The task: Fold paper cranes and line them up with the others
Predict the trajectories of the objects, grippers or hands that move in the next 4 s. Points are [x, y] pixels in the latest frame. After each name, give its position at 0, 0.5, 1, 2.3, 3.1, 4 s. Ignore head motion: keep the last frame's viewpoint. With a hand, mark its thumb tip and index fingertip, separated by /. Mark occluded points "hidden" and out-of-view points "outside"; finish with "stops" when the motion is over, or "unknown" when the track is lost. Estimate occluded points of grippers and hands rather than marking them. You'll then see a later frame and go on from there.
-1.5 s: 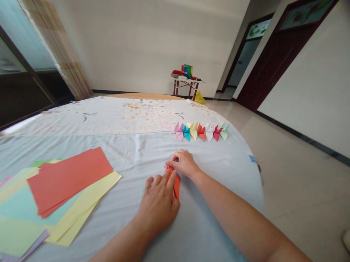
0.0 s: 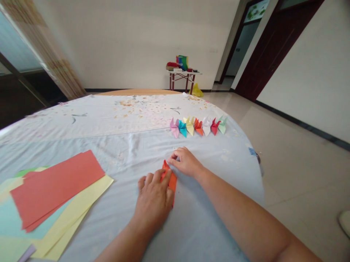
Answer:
partly folded orange paper crane: [170, 180] [169, 187] [167, 183] [164, 192] [164, 193] [165, 196]
left hand: [167, 187]/[173, 173] [161, 176]/[155, 163] [161, 170]/[162, 171] [160, 170]/[161, 169] [160, 170]/[160, 174] [164, 172]/[161, 178]
right hand: [168, 162]/[170, 163] [163, 171]/[166, 170] [162, 169]/[165, 168] [160, 175]/[163, 174] [162, 180]/[166, 182] [163, 183]/[166, 184]

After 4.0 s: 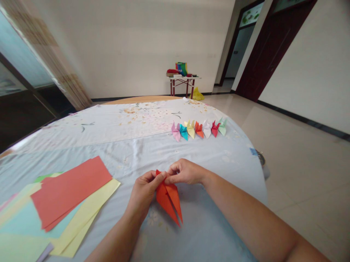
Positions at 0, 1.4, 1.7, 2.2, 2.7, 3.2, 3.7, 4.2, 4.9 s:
partly folded orange paper crane: [168, 196] [168, 179] stops
left hand: [167, 173]/[164, 180] [166, 180]/[168, 175] [167, 181]/[170, 178] [172, 188]/[170, 178] [171, 188]/[171, 174] [171, 187]/[173, 174] [171, 187]/[173, 174] [171, 187]/[173, 174] [173, 194]/[170, 178]
right hand: [166, 184]/[170, 185] [170, 171]/[173, 172] [169, 172]/[171, 167] [168, 171]/[170, 167] [170, 164]/[171, 164] [169, 164]/[170, 164] [165, 165]/[170, 162] [165, 162]/[170, 162] [165, 168]/[171, 164]

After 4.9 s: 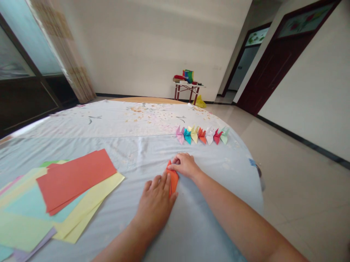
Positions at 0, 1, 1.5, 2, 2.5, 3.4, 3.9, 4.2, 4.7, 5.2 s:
partly folded orange paper crane: [172, 180] [171, 179] [171, 180] [171, 179] [171, 182] [170, 184] [169, 184] [169, 188] stops
left hand: [175, 193]/[173, 178] [171, 184]/[172, 185] [169, 185]/[171, 180] [173, 197]/[171, 178] [164, 174]/[163, 167] [167, 168]/[166, 172] [167, 168]/[166, 173] [168, 169]/[167, 169] [167, 169]/[165, 172] [160, 163]/[162, 169]
right hand: [168, 168]/[174, 164] [171, 156]/[175, 160] [170, 174]/[174, 167] [173, 190]/[172, 166] [169, 169]/[172, 168] [168, 168]/[169, 169] [168, 169]/[167, 171] [167, 171]/[166, 173] [165, 173]/[164, 175] [165, 175]/[165, 177]

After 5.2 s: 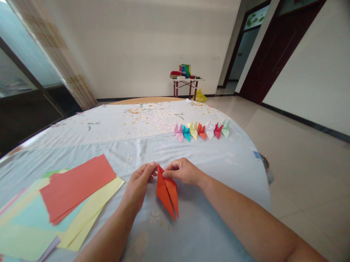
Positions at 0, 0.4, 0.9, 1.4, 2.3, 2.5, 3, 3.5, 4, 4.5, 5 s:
partly folded orange paper crane: [167, 191] [165, 189] [166, 189] [166, 187] [166, 185] [166, 184] [171, 184] stops
left hand: [156, 165]/[160, 171] [163, 168]/[162, 173] [162, 168]/[162, 172] [156, 165]/[162, 172] [162, 169]/[164, 169] [161, 169]/[161, 168] [173, 192]/[174, 185] [173, 192]/[174, 184] [174, 193]/[174, 186] [172, 196]/[174, 184] [174, 194]/[175, 183]
right hand: [163, 177]/[164, 178] [164, 180]/[166, 177] [165, 178]/[167, 178] [166, 178]/[168, 177] [166, 176]/[168, 174] [167, 174]/[169, 174] [169, 177]/[173, 173] [169, 172]/[172, 170] [166, 164]/[171, 165] [162, 167]/[170, 166] [167, 166]/[174, 167]

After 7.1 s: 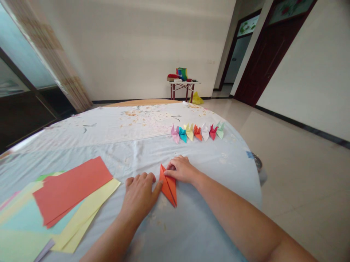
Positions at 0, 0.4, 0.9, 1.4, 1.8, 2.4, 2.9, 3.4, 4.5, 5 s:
partly folded orange paper crane: [168, 186] [168, 185] [168, 174] [164, 170] [163, 173] stops
left hand: [161, 180]/[155, 183] [169, 185]/[162, 178] [163, 180]/[162, 168] [160, 180]/[162, 174] [162, 181]/[164, 180] [161, 179]/[163, 180] [160, 180]/[163, 181] [161, 177]/[161, 180] [159, 177]/[157, 177] [158, 178]/[156, 177]
right hand: [164, 174]/[169, 172] [164, 167]/[164, 161] [174, 157]/[171, 153] [174, 165]/[171, 163] [169, 170]/[168, 166] [165, 180]/[165, 178] [166, 179]/[166, 179] [165, 177]/[168, 178] [164, 176]/[168, 176] [165, 175]/[169, 172]

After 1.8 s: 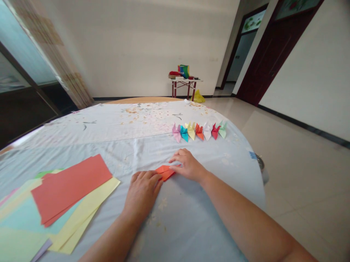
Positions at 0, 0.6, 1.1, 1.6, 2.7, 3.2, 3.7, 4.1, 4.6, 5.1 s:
partly folded orange paper crane: [164, 173] [162, 173] [162, 174] [162, 173] [161, 174] [162, 174] [164, 173] [164, 173] [164, 173] [154, 163]
left hand: [163, 181]/[165, 180] [162, 180]/[164, 180] [161, 180]/[164, 181] [161, 177]/[161, 180] [159, 177]/[158, 177] [159, 177]/[157, 177] [158, 178]/[157, 177] [157, 178]/[158, 176] [157, 177]/[157, 172] [155, 167]/[151, 169]
right hand: [170, 170]/[169, 165] [166, 181]/[165, 178] [166, 179]/[167, 179] [166, 177]/[169, 178] [165, 175]/[168, 176] [165, 175]/[170, 172] [176, 169]/[178, 167] [171, 174]/[173, 166] [172, 175]/[173, 168] [166, 166]/[169, 167]

